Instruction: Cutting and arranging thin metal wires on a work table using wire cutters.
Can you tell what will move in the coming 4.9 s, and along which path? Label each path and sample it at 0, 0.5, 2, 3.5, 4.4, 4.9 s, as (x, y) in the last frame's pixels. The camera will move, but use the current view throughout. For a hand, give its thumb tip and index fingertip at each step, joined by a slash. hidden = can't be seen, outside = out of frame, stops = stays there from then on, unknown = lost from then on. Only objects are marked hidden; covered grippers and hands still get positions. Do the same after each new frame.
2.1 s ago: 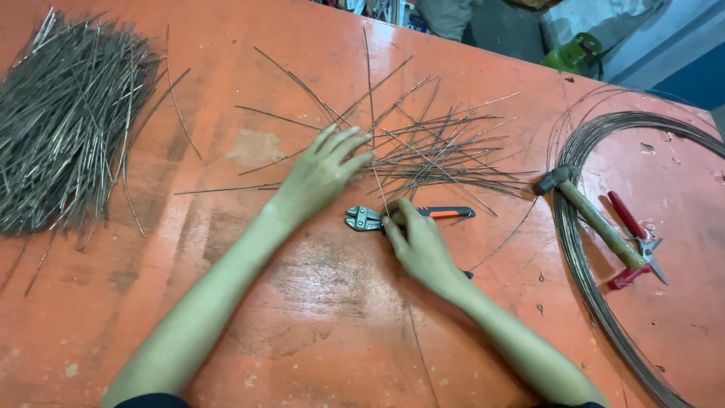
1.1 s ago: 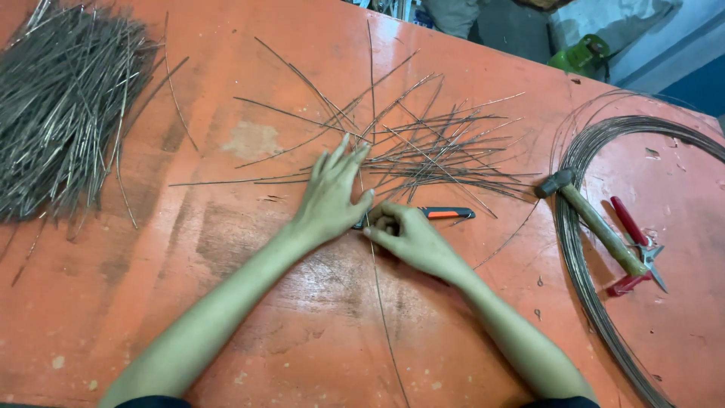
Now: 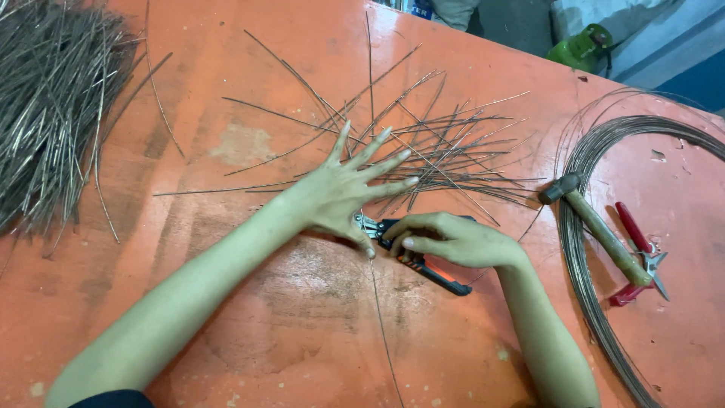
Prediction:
black and orange wire cutters: (402, 241) (405, 245) (403, 235) (400, 236) (440, 217) (419, 248)
long thin metal wire: (372, 261) (370, 261) (378, 274) (364, 252) (346, 239) (352, 230)
left hand: (373, 266)/(419, 184) (370, 264)/(420, 182) (384, 257)/(408, 179) (367, 270)/(357, 269) (350, 230)/(356, 224) (354, 241)/(356, 239)
right hand: (398, 241)/(379, 241) (405, 236)/(377, 230) (374, 294)/(385, 293) (423, 279)/(420, 213) (441, 267)/(432, 259) (447, 280)/(435, 263)

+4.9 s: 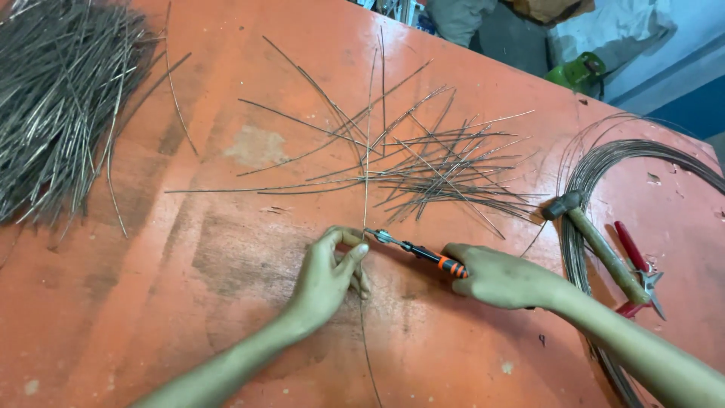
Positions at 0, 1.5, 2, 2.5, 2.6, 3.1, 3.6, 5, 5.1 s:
black and orange wire cutters: (431, 257) (416, 250) (409, 244) (415, 229) stops
long thin metal wire: (364, 236) (352, 315) (359, 312) (384, 272) (389, 266) (412, 274) (414, 284) (425, 291) (425, 290)
left hand: (366, 247)/(367, 245) (358, 238)/(356, 238) (349, 222)/(349, 220) (366, 172)/(363, 173) (367, 173)/(363, 169) (398, 194)/(384, 185) (391, 228)/(387, 201) (391, 224)/(378, 200) (390, 224)/(378, 198)
right hand: (458, 290)/(444, 273) (431, 287)/(439, 291) (409, 284)/(434, 231) (356, 241)/(368, 232) (361, 237)/(372, 231) (379, 219)/(381, 219) (380, 229)/(382, 228) (381, 232)/(379, 217) (383, 230)/(383, 216)

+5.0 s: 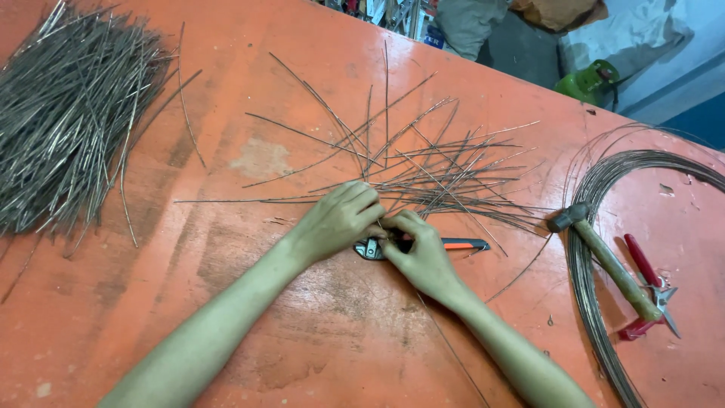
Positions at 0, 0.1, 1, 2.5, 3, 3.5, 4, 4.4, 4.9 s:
long thin metal wire: (424, 304) (425, 302) (441, 310) (443, 312) (450, 319) (444, 315) (450, 321) stops
left hand: (390, 235)/(377, 211) (389, 235)/(377, 210) (386, 222)/(366, 213) (379, 216)/(364, 212) (387, 225)/(371, 212) (390, 230)/(373, 214) (384, 236)/(392, 204) (389, 233)/(383, 206) (388, 232)/(379, 206)
right hand: (380, 244)/(379, 229) (382, 241)/(382, 227) (384, 246)/(395, 237) (381, 237)/(382, 225) (384, 243)/(401, 221) (384, 243)/(384, 216) (385, 241)/(397, 202) (383, 240)/(390, 197) (383, 241)/(392, 200)

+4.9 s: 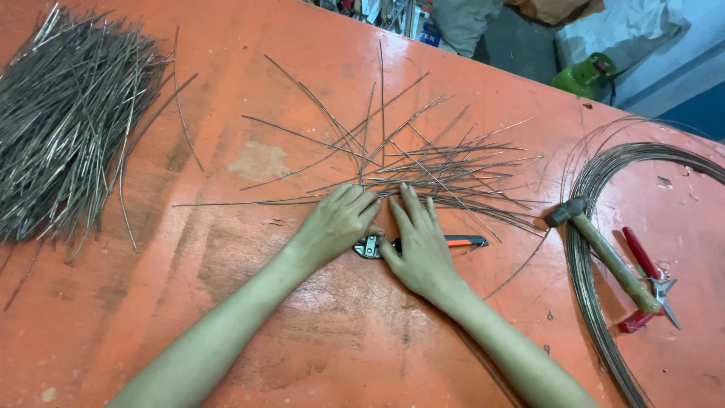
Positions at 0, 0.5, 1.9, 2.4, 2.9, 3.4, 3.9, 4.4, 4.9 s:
black and orange wire cutters: (400, 246) (400, 246) (400, 246) (400, 246) (404, 250) (419, 263) (415, 257) stops
long thin metal wire: (451, 322) (452, 324) (451, 322) (447, 327) (395, 242) (426, 269) (478, 274) (491, 291) (513, 267)
left hand: (386, 232)/(376, 205) (387, 232)/(381, 202) (387, 232)/(379, 200) (390, 232)/(375, 206) (394, 233)/(371, 205) (413, 252)/(387, 231) (367, 202)/(342, 191) (377, 213)/(353, 198) (385, 218)/(368, 206)
right hand: (381, 240)/(389, 200) (381, 240)/(385, 199) (381, 241)/(393, 195) (381, 241)/(390, 197) (396, 254)/(404, 247) (436, 276)/(439, 275) (418, 251)/(420, 232) (429, 246)/(438, 250) (449, 237)/(453, 241)

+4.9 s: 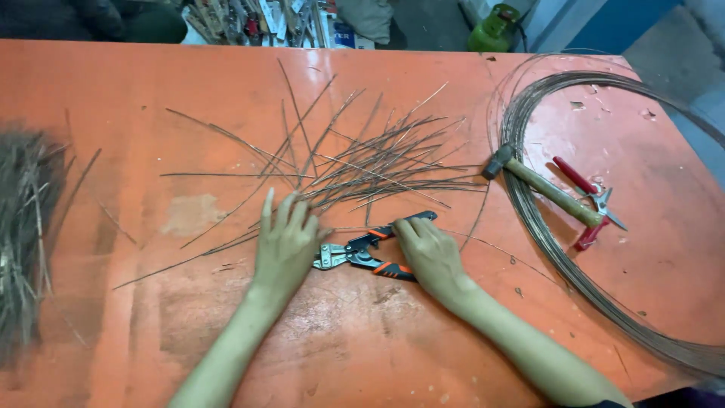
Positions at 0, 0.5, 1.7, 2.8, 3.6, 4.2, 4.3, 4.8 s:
long thin metal wire: (459, 235) (451, 264) (387, 263) (393, 252) (480, 278) (566, 312) (579, 313) (558, 288)
left hand: (332, 229)/(311, 224) (359, 230)/(333, 227) (312, 174)/(322, 189) (393, 249)/(380, 247) (470, 286)/(462, 268) (528, 283)/(514, 277) (537, 281)/(521, 275) (529, 261)/(511, 257)
right hand: (392, 228)/(398, 230) (394, 258)/(391, 238) (424, 296)/(426, 305) (401, 260)/(405, 261) (494, 296)/(488, 288) (614, 342)/(617, 350) (630, 343)/(634, 355) (579, 306)/(579, 305)

